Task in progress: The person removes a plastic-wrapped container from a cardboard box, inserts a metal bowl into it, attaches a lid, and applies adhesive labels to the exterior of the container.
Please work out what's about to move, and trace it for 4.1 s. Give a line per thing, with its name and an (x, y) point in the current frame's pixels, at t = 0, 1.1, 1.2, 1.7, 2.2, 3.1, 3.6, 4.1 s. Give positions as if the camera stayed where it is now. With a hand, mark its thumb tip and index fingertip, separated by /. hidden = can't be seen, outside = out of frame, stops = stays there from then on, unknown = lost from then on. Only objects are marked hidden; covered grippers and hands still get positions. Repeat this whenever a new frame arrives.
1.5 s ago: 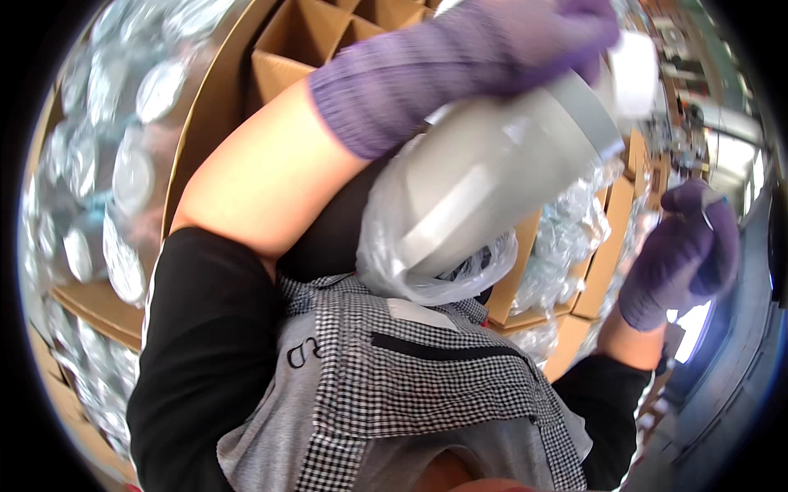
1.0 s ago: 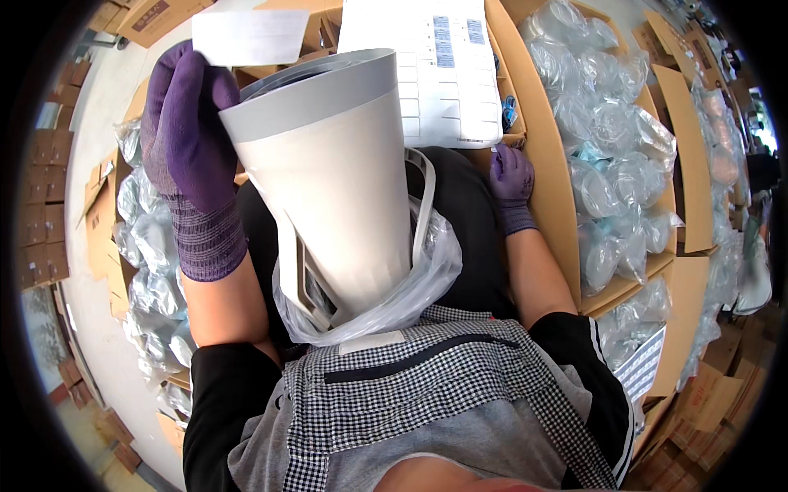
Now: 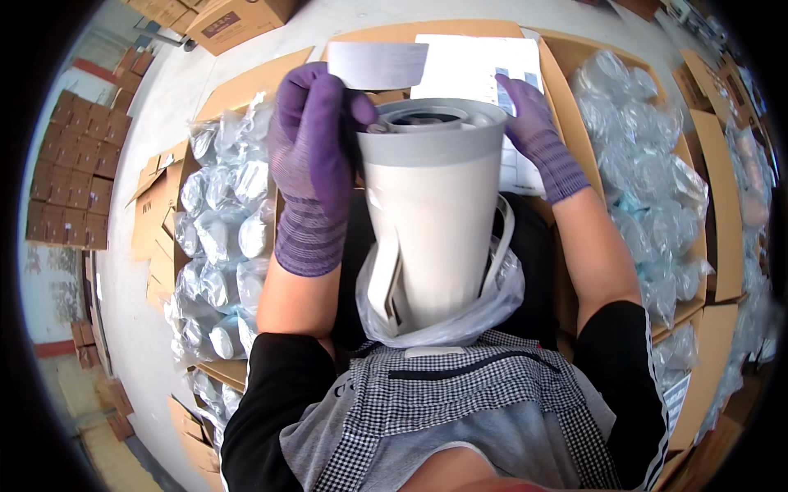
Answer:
beige flask container with handle: (433, 221) (405, 248) (418, 240) (416, 237) (420, 230) (461, 213) (469, 227) (468, 340)
barcode adhesive label: (377, 64) (424, 201) (439, 196) (430, 177) (432, 171) (468, 156) (459, 163) hidden
clear plastic bag: (443, 320) (390, 338) (401, 333) (391, 317) (395, 317) (440, 324) (454, 341) (342, 343)
left hand: (321, 80)/(341, 78) (387, 198)/(389, 189) (402, 184)/(407, 169) (404, 184)/(384, 166) (398, 177)/(380, 149) (411, 127)/(419, 81) (378, 297)/(392, 201) (267, 403)/(321, 233)
right hand: (497, 105)/(503, 81) (454, 199)/(466, 190) (459, 194)/(472, 183) (454, 176)/(478, 169) (466, 170)/(501, 162) (566, 213)/(580, 135) (513, 265)/(516, 225) (597, 305)/(562, 225)

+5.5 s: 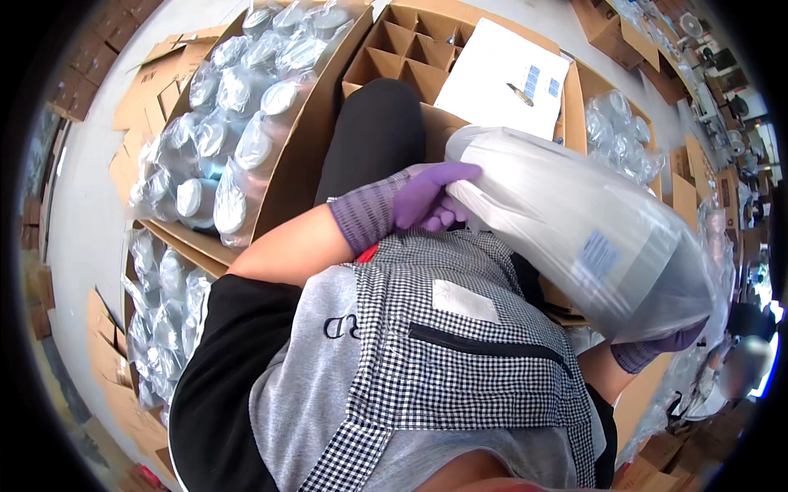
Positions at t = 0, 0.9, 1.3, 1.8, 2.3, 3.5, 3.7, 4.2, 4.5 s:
beige flask container with handle: (585, 234) (586, 74) (611, 105) (591, 118) (588, 102) (594, 94) stops
beige flask container with brand sticker: hidden hidden hidden (633, 101) (633, 101) (622, 110) (624, 117) stops
clear plastic bag: (585, 234) (589, 71) (621, 101) (600, 113) (597, 94) (598, 89) stops
clear plastic bag: hidden hidden hidden (633, 101) (633, 101) (620, 116) (622, 126) (621, 134) (620, 134)
left hand: (473, 173)/(468, 208) (579, 49)/(579, 51) (599, 70)/(595, 65) (563, 98)/(564, 97) (583, 93)/(578, 92) (594, 111)/(608, 104) (596, 110)/(610, 102) stops
right hand: (686, 309)/(702, 288) (620, 105)/(624, 99) (605, 125)/(606, 118) (623, 152)/(623, 152) (630, 132)/(628, 128) (618, 122)/(618, 129) (614, 137)/(615, 136) (609, 157)/(616, 158) (609, 158)/(614, 160)

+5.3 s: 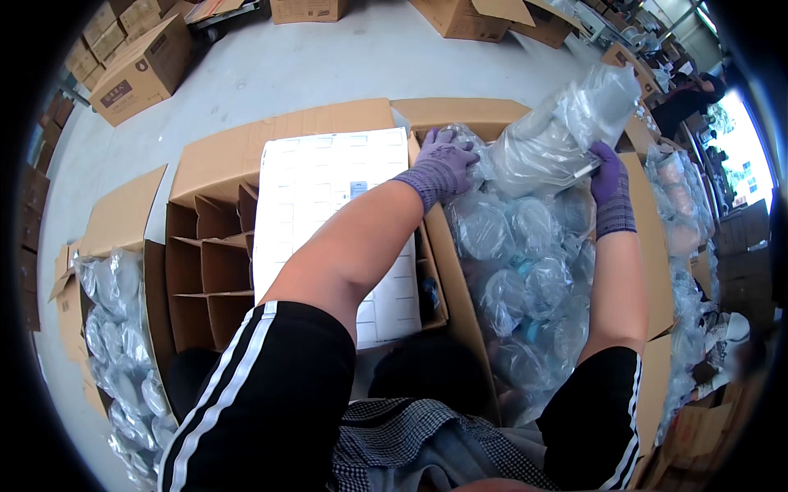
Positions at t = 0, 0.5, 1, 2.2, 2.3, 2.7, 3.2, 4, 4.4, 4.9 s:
beige flask container with handle: (462, 150) (461, 157) (461, 166) stops
beige flask container with brand sticker: (560, 135) (468, 422) outside (304, 461) outside outside outside stops
gray screw-on lid: hidden hidden hidden (272, 459) outside (266, 478) (224, 481) (277, 316) (278, 292) (388, 245)
clear plastic bag: (462, 150) hidden hidden (461, 168) stops
clear plastic bag: (560, 135) outside outside outside stops
left hand: (472, 178)/(475, 154) (191, 149)/(275, 109) (194, 474)/(213, 403) outside/(279, 468) outside unknown
right hand: (594, 145)/(591, 141) (466, 406)/(454, 364) (369, 439)/(368, 341) (320, 429)/(269, 340) (343, 379)/(294, 289) (379, 491)/(304, 353) (263, 396)/(236, 349) (298, 305)/(301, 247) (345, 220)/(323, 171) (388, 237)/(406, 204)

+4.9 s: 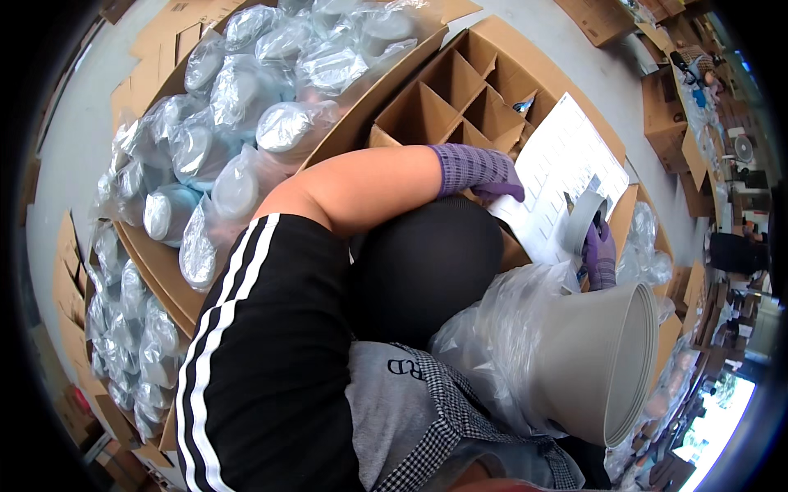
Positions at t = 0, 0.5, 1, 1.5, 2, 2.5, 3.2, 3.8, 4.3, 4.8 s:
beige flask container with brand sticker: (560, 357) (560, 357) (560, 357) (560, 357) (570, 380) (559, 386) (557, 383) (578, 402) (573, 339) (547, 330)
gray screw-on lid: (584, 224) (574, 229) (576, 220) (611, 259) (643, 289) (690, 342) (690, 342) (690, 342) (619, 247) (721, 174)
shiny metallic inner liner: hidden hidden hidden (735, 155) (702, 297) (622, 325) (608, 321) (577, 336) (587, 281) (573, 288)
left hand: (520, 195)/(495, 193) (537, 149)/(537, 139) (529, 139)/(539, 114) unknown
right hand: (585, 220)/(598, 213) (567, 228)/(592, 219) (559, 221)/(585, 214) (614, 209)/(590, 185) (744, 346)/(761, 287) (624, 406)/(659, 307) (604, 384)/(618, 389) (638, 272)/(644, 255) (573, 213)/(589, 192) (712, 235)/(686, 198)

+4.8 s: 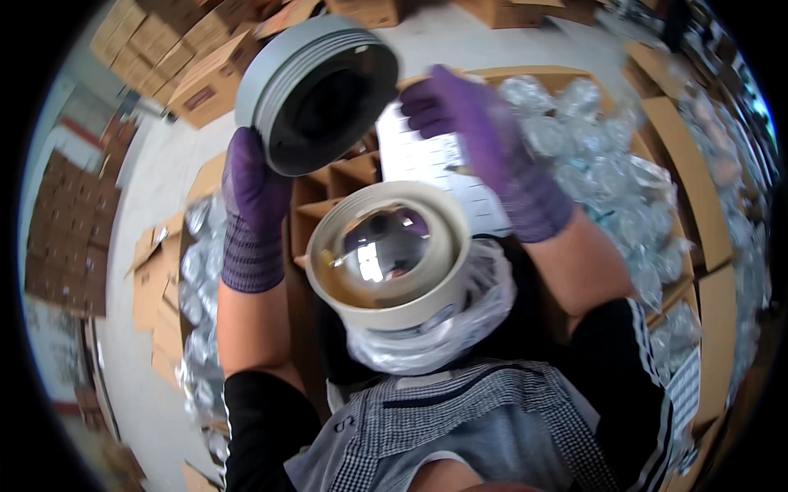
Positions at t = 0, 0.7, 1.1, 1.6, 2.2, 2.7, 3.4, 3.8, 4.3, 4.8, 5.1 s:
beige flask container with brand sticker: (400, 283) (414, 288) (397, 297) (400, 291) (417, 283) (416, 284) (413, 278) (436, 289) (451, 335) (440, 353) (421, 319)
gray screw-on lid: (318, 96) (360, 223) (345, 242) (376, 225) (416, 231) (424, 244) (426, 223) (390, 256) (363, 383) (356, 410) (264, 349)
clear plastic bag: (431, 332) (431, 332) (431, 332) (431, 332) (431, 332) (431, 332) (431, 332) (431, 332) (431, 344) (425, 349) (410, 352)
left hand: (236, 139)/(281, 102) (379, 303)/(391, 204) (305, 227)/(363, 202) (299, 200)/(338, 180) (282, 219)/(328, 167) (313, 224)/(346, 165) (378, 245)/(386, 204) (442, 277)/(417, 210) (422, 194)/(464, 196) (437, 210)/(484, 210) (405, 199)/(459, 204)
right hand: (428, 77)/(404, 90) (444, 166)/(393, 173) (437, 174)/(383, 180) (403, 210)/(365, 157) (402, 203)/(371, 197) (400, 229)/(373, 210) (437, 181)/(409, 187) (420, 168)/(391, 174) (508, 318)/(470, 322) (475, 374)/(430, 375) (424, 267)/(429, 246)

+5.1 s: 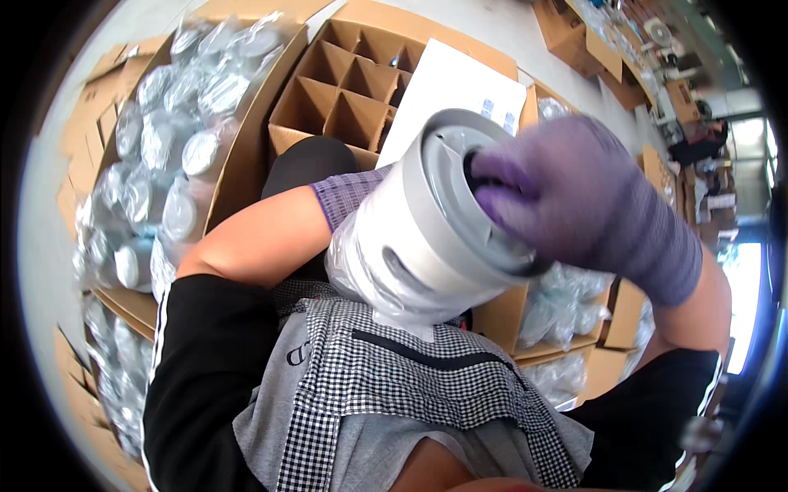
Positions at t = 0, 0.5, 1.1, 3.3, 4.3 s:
beige flask container with brand sticker: (406, 246) (476, 242) (456, 206) (442, 217) (438, 218)
gray screw-on lid: (474, 197) (498, 176) (491, 139) stops
small utility knife: (476, 151) (483, 185) (494, 267) hidden (488, 228)
clear plastic bag: (369, 277) (487, 277) (432, 275) (391, 283) (391, 283)
left hand: (472, 125)/(493, 160) (402, 211)/(464, 135) (416, 258)/(442, 68) (452, 185)/(459, 105) (447, 177)/(462, 104)
right hand: (489, 197)/(493, 181) (479, 130)/(486, 125) (494, 258)/(488, 243) (488, 268)/(483, 255) (481, 241)/(486, 229)

